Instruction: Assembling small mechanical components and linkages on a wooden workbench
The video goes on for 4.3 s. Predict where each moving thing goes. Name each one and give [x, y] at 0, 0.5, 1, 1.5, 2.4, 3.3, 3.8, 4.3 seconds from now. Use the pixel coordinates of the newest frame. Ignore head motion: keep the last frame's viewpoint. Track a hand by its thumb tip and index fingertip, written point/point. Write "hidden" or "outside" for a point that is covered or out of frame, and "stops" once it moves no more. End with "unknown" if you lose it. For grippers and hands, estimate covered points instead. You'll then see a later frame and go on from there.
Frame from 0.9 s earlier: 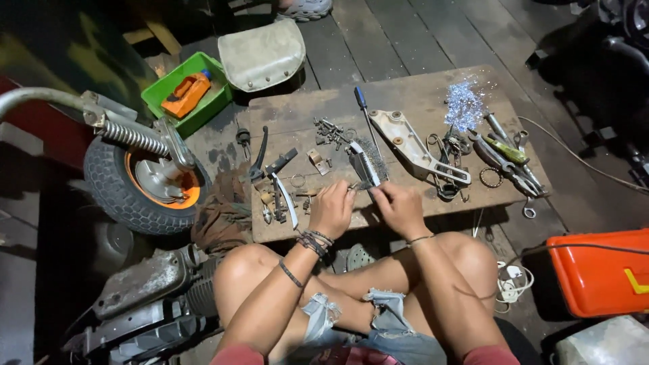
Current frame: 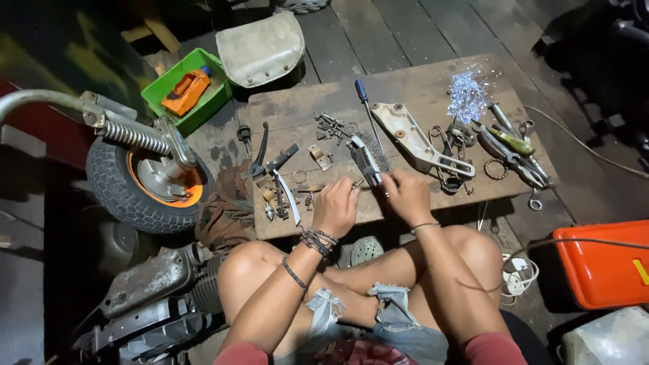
right hand: [384, 178]/[389, 181] [388, 176]/[394, 189] [376, 181]/[383, 189] [388, 175]/[395, 189] [391, 184]/[390, 186] [381, 181]/[384, 187] [393, 174]/[399, 185] [379, 187]/[386, 196]

